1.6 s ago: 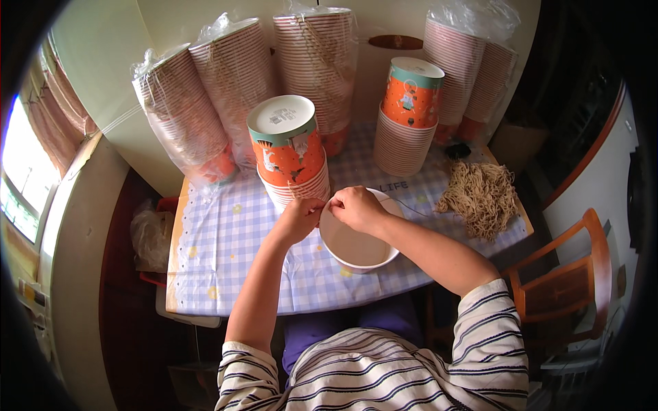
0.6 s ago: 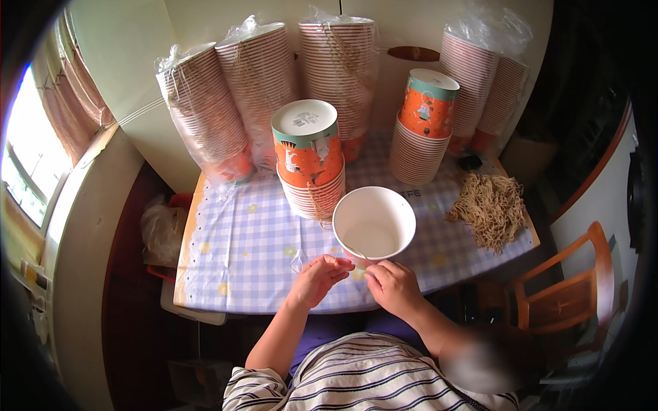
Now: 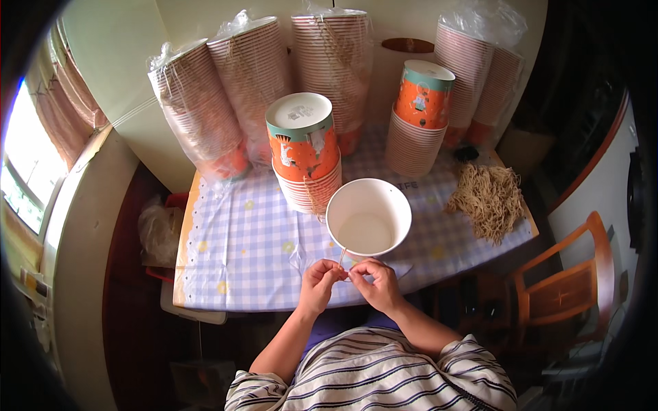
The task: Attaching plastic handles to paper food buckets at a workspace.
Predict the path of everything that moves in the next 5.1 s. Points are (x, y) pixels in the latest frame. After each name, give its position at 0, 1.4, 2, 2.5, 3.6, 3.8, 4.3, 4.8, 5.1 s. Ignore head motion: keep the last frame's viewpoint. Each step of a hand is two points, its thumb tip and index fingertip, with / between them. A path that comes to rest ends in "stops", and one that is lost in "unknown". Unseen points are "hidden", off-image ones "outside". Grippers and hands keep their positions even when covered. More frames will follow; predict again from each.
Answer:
orange paper bucket with white interior: (368, 219) (356, 214) (350, 213) (353, 213) (352, 213) (353, 213) (350, 214) stops
right hand: (352, 274)/(355, 273) (353, 264)/(356, 260) (347, 260)/(343, 258) (348, 260)/(340, 258) (350, 258)/(343, 257) (350, 258)/(343, 257) (348, 256)/(342, 256) (351, 253)/(347, 253) (348, 258)/(341, 257)

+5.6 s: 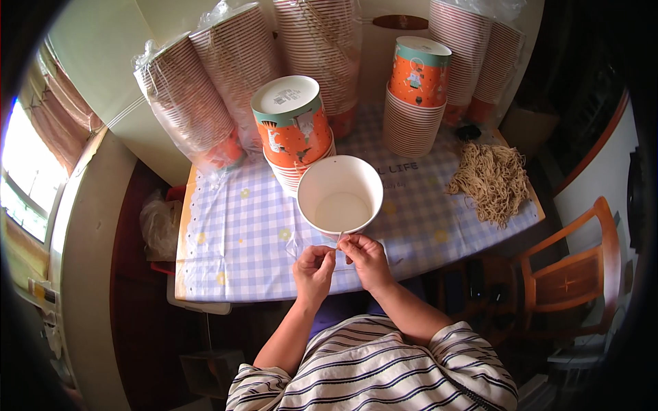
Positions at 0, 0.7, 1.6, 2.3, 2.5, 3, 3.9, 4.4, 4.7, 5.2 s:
orange paper bucket with white interior: (340, 198) (340, 198) (340, 197) (341, 194) (342, 193) (341, 193) (347, 200) (363, 203) stops
tan twine handle string: (338, 246) (341, 251) (349, 253) (341, 271) (341, 270) (341, 270) (359, 257) (375, 251) (364, 252) (359, 261)
left hand: (331, 251)/(332, 252) (340, 261)/(342, 259) (351, 280)/(349, 277) (339, 232)/(341, 227) (342, 234)/(346, 219) (344, 238)/(348, 222) (347, 256)/(343, 251) (352, 279)/(361, 287) (299, 275)/(312, 288) (356, 270)/(361, 287)
right hand: (344, 242)/(339, 241) (342, 254)/(339, 253) (343, 234)/(340, 236) (345, 234)/(343, 238) (346, 234)/(342, 239) (345, 238)/(340, 241) (377, 230)/(371, 232) (402, 221)/(397, 222) (417, 211)/(415, 212) (348, 286)/(339, 262)

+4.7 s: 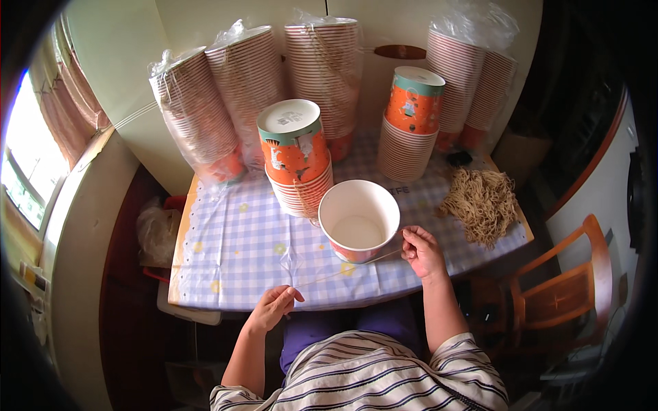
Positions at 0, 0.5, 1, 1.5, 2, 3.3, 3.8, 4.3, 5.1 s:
tan twine handle string: (355, 267) (349, 276) (343, 285) (344, 295) (340, 293) (363, 292) (374, 280) (397, 262) (336, 222)
left hand: (292, 286)/(303, 300) (347, 282)/(350, 300) (329, 286)/(343, 299) (342, 300)/(346, 308) (336, 291)/(343, 297) outside (239, 404)/outside (228, 378)/(295, 396) (324, 236)/(328, 227)
right hand: (406, 231)/(404, 231) (338, 297)/(331, 274) (357, 276)/(358, 273) (344, 309)/(331, 284) (346, 295)/(345, 289) (367, 292)/(366, 288) (374, 279)/(375, 276) (401, 250)/(404, 248) (343, 223)/(342, 220)

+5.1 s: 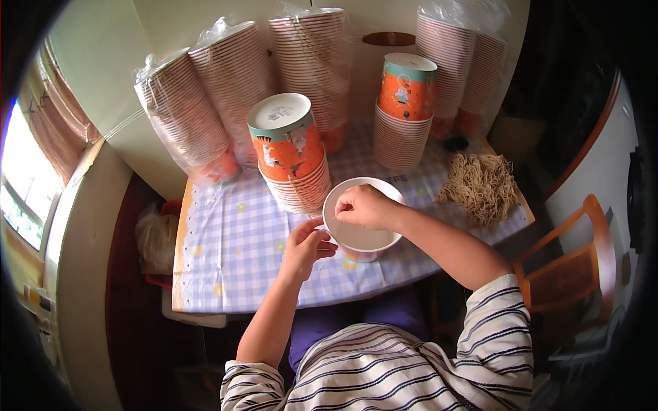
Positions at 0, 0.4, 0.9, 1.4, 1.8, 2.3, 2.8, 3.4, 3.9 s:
orange paper bucket with white interior: (363, 220) (363, 220) (363, 220) (366, 218) (366, 219) (365, 219) (367, 216) (357, 204) (357, 212)
tan twine handle string: (335, 217) (327, 217) (325, 216) (324, 216) (325, 217) (325, 219) (327, 227) (351, 229) (340, 234)
left hand: (324, 231)/(328, 222) (319, 225)/(320, 220) (320, 223)/(322, 219) (319, 225)/(321, 218) (320, 225)/(321, 218) (318, 222)/(319, 222) (307, 228)/(311, 230) (325, 254)/(329, 255) (326, 237)/(330, 233)
right hand: (342, 217)/(341, 215) (335, 215)/(334, 216) (334, 214)/(331, 215) (333, 215)/(333, 215) (332, 217)/(332, 217) (331, 216)/(331, 218) (339, 246)/(334, 220) (372, 233)/(370, 226) (349, 233)/(353, 229)

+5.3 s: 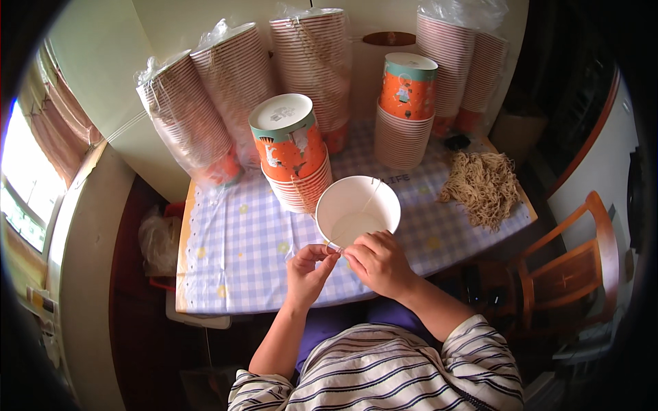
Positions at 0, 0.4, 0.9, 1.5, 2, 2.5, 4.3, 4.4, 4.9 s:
orange paper bucket with white interior: (358, 215) (357, 215) (357, 215) (354, 213) (339, 211) (344, 210) stops
tan twine handle string: (344, 244) (348, 243) (344, 244) (344, 238) (329, 240) (337, 239) stops
right hand: (350, 259)/(351, 254) (365, 261)/(366, 252) (352, 256)/(351, 252) (348, 260)/(345, 251) (345, 258)/(338, 255) (347, 254)/(340, 253) stops

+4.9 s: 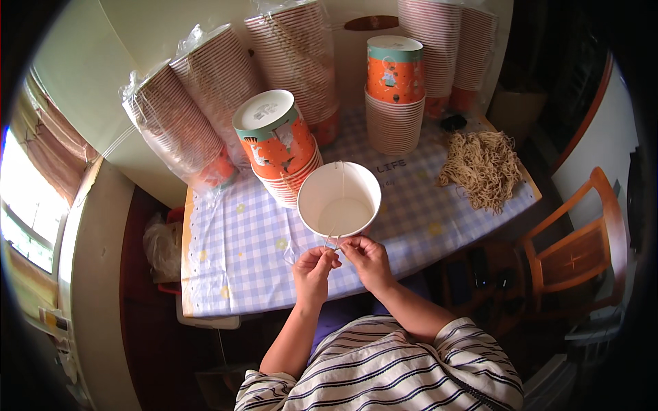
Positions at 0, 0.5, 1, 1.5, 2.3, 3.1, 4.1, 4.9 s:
tan twine handle string: (332, 231) (328, 230) (328, 228) (324, 230) (325, 229) (326, 227) (361, 172) (353, 225)
left hand: (328, 252)/(332, 251) (324, 255)/(329, 255) (332, 254)/(336, 257) (333, 263)/(327, 260) (349, 256)/(348, 251) (350, 259)/(351, 255) (320, 241)/(319, 217) (349, 232)/(345, 228)
right hand: (343, 246)/(341, 244) (347, 244)/(343, 243) (340, 252)/(339, 251) (349, 236)/(346, 235) (351, 241)/(350, 237) (352, 232)/(350, 234) (373, 176)/(366, 173) (354, 238)/(358, 232)

